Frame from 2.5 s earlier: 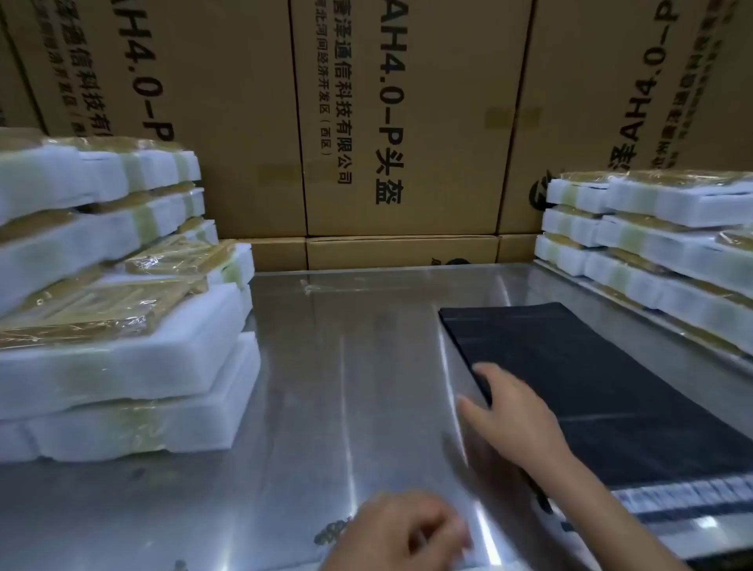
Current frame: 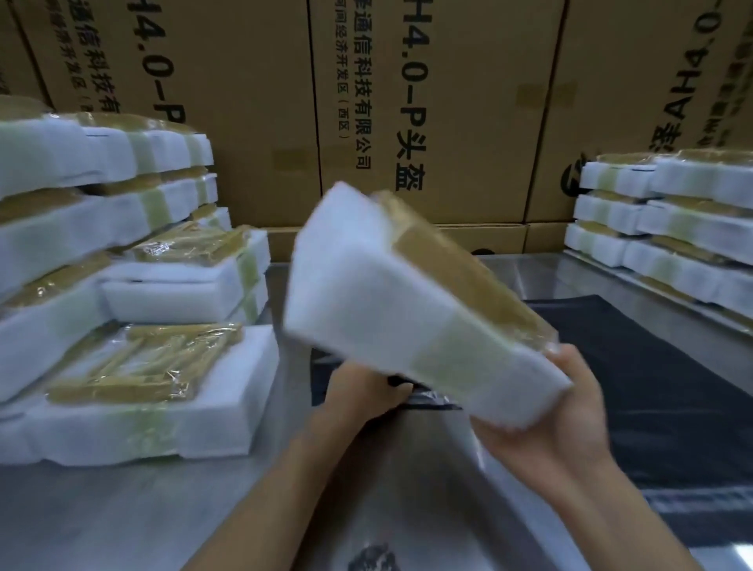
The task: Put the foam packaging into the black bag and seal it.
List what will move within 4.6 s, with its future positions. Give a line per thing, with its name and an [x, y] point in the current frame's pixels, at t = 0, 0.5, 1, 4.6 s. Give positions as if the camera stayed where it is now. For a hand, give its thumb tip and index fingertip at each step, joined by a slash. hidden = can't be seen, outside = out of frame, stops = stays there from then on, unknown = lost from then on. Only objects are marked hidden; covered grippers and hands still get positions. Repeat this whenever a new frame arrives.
white foam package with wooden frame: hidden [497, 346] [497, 413] hidden
black mailer bag: [335, 371] [390, 351] [416, 306] hidden
left hand: [404, 374]/[386, 376] [398, 367]/[403, 369] [396, 326]/[398, 326] unknown

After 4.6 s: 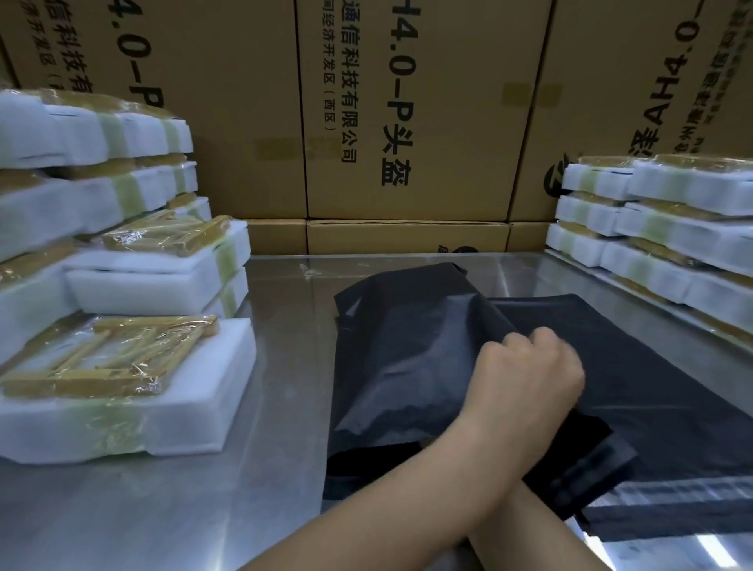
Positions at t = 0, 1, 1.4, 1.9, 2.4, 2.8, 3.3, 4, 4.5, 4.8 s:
black mailer bag: hidden [377, 345] [387, 357] [388, 368] [382, 368] [381, 357] [385, 364] [389, 357] [387, 352] [394, 352]

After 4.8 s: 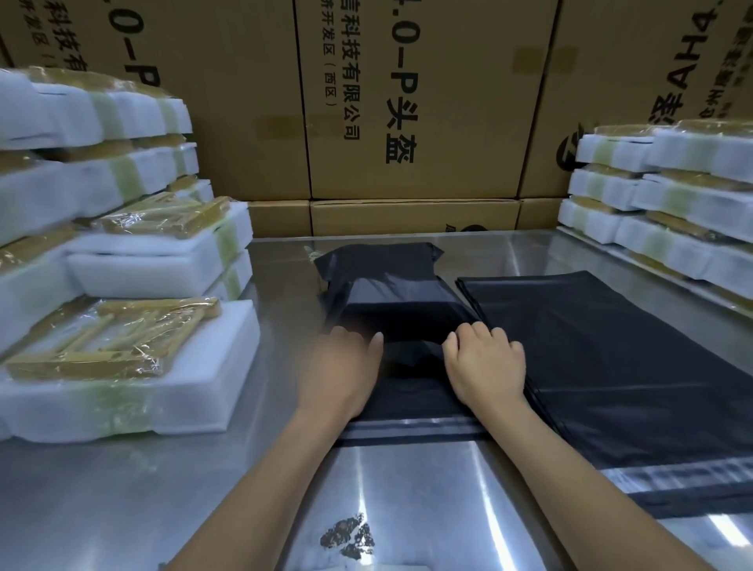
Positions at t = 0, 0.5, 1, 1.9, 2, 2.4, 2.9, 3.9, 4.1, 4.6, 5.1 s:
black mailer bag: [398, 336] [400, 340] [399, 340] [400, 342] [399, 343] [402, 344] [402, 347] [407, 342] [415, 344] [404, 355] [404, 355]
translucent adhesive liner strip: [406, 429] [406, 428] [406, 427] [444, 431] [442, 431] [440, 429] [440, 431] [563, 402] [670, 430] [386, 336] [274, 330]
left hand: [374, 335]/[363, 345] [316, 342]/[313, 351] [305, 342]/[297, 360] [307, 437]/[311, 384] [307, 433]/[311, 380] [312, 425]/[312, 381] [319, 435]/[314, 386] [313, 440]/[315, 401] [312, 441]/[318, 402] [405, 356]/[403, 309] [266, 318]/[258, 260]
right hand: [457, 331]/[464, 341] [499, 351]/[500, 353] [507, 342]/[511, 343] [293, 435]/[333, 430] [298, 425]/[334, 428] [317, 406]/[330, 421] [320, 404]/[334, 427] [562, 361]/[573, 377] [642, 383]/[667, 415] [406, 275]/[321, 316] [485, 296]/[462, 299]

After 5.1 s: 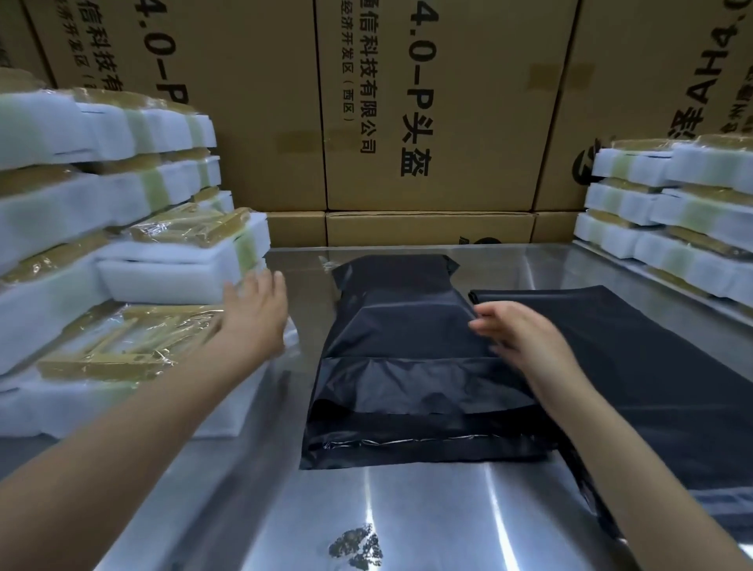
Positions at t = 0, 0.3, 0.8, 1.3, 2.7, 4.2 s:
black mailer bag: [412, 359] [412, 359] [419, 354] [427, 341] [429, 331] [414, 338]
left hand: [281, 323]/[275, 267] [324, 341]/[347, 314] [354, 350]/[357, 338] [319, 340]/[316, 370] [310, 266]/[308, 286] [343, 328]/[330, 338]
right hand: [496, 306]/[472, 309] [531, 379]/[508, 330] [524, 372]/[480, 342] [521, 353]/[518, 365] [544, 254]/[534, 267] [475, 331]/[484, 326]

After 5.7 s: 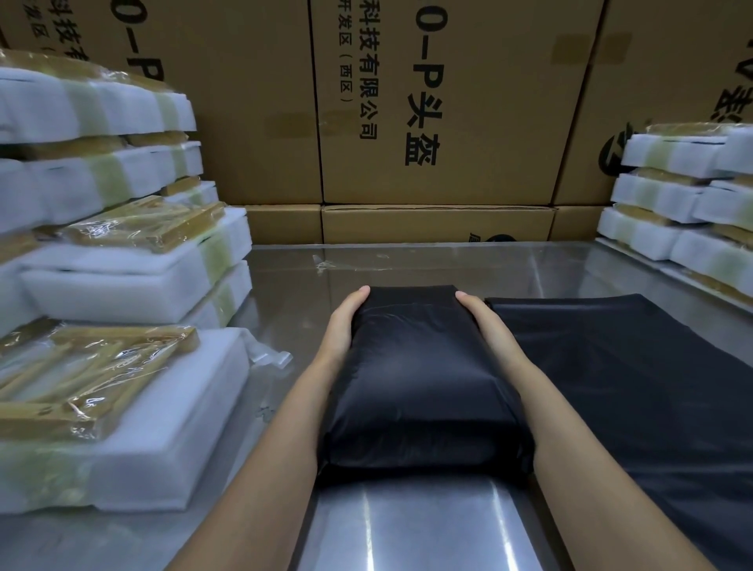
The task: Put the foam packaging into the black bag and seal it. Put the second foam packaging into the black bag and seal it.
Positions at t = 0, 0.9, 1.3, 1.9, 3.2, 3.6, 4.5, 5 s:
black mailer bag: [421, 379] [406, 169] [426, 250] [404, 225] [421, 248] stops
black mailer bag: [647, 400] [647, 400] [647, 400] [647, 400] [647, 400] [697, 449] [468, 459] [402, 400]
left hand: [373, 290]/[396, 298] [380, 263]/[322, 263] [402, 302]/[354, 260] [405, 270]/[370, 239] [395, 330]/[407, 329] [404, 391]/[420, 398] [438, 424]/[413, 375] [343, 377]/[328, 332]
right hand: [453, 293]/[445, 294] [418, 258]/[474, 159] [447, 311]/[434, 246] [412, 249]/[403, 214] [460, 331]/[461, 315] [513, 385]/[529, 362] [493, 362]/[498, 340] [426, 393]/[450, 363]

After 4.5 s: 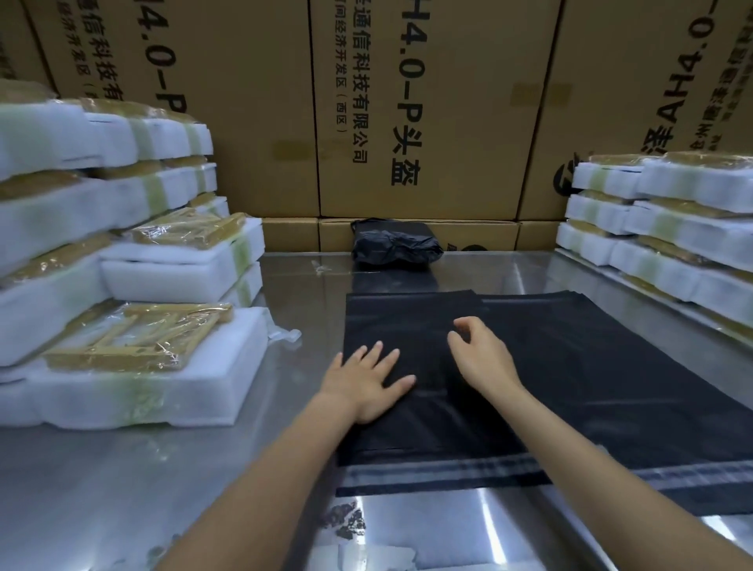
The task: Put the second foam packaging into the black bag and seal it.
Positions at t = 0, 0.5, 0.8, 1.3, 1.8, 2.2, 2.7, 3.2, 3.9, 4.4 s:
white foam package with wooden frame: [147, 365] [147, 365] [146, 364] [175, 380] [170, 385] [179, 385] [201, 357] [290, 260] [404, 295] [429, 291]
black mailer bag: [429, 389] [382, 346] [368, 350] [382, 349] [382, 349] [382, 349] [382, 349] [385, 382] [357, 354] [362, 338]
translucent adhesive liner strip: [284, 336] [284, 336] [284, 336] [284, 336] [284, 336] [284, 336] [284, 336] [284, 336] [268, 359] [227, 397]
left hand: [411, 375]/[393, 345] [341, 339]/[329, 309] [256, 351]/[233, 310] [265, 400]/[258, 345] [256, 352]/[220, 325] [240, 344]/[221, 293] [246, 332]/[246, 285] [335, 389]/[344, 373] [257, 345]/[244, 334] [383, 379]/[380, 364]
right hand: [451, 328]/[456, 315] [403, 356]/[422, 338] [398, 358]/[418, 337] [270, 329]/[282, 350] [279, 306]/[242, 343] [228, 333]/[246, 353] [253, 317]/[335, 313] [375, 254]/[346, 267] [464, 308]/[432, 309] [486, 309]/[465, 306]

